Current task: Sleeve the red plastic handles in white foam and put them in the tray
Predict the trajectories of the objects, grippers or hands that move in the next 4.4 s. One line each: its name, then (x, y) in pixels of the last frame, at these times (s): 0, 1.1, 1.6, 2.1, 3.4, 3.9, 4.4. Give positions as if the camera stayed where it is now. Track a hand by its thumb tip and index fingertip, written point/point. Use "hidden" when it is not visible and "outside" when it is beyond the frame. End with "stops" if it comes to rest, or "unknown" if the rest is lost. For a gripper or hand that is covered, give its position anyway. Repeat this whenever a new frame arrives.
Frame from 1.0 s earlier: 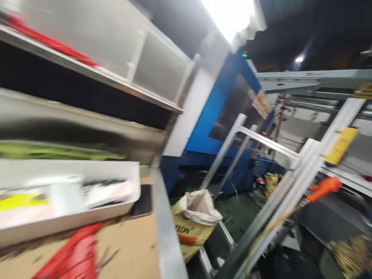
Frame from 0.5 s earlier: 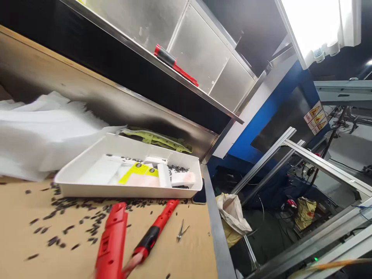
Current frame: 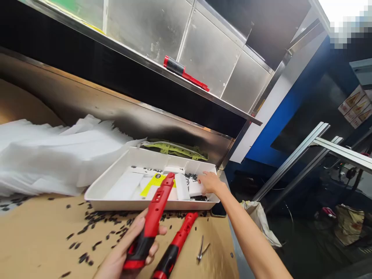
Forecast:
red and black plastic handle: (151, 223) (162, 206) hidden hidden (162, 211) (168, 210) (173, 209)
white foam block: (196, 187) (173, 202) (175, 197) (180, 195) (185, 192) (186, 200) (182, 214)
left hand: (156, 221)/(154, 210) (154, 202)/(165, 202) unknown
right hand: (195, 186)/(198, 182) (177, 209)/(171, 191) (180, 204)/(170, 189) (180, 207)/(170, 195) (182, 204)/(175, 191) (195, 196)/(190, 180) (191, 215)/(183, 199)

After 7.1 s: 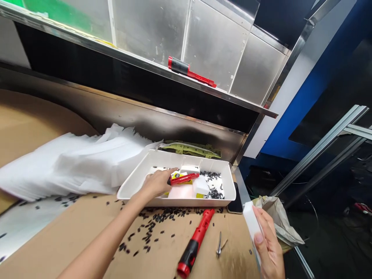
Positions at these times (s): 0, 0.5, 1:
white foam block: (253, 229) (260, 229) (215, 226)
left hand: (172, 180)/(177, 167) (203, 244)/(200, 239) unknown
right hand: (258, 233)/(253, 211) (264, 236)/(259, 211) (224, 220)/(221, 201)

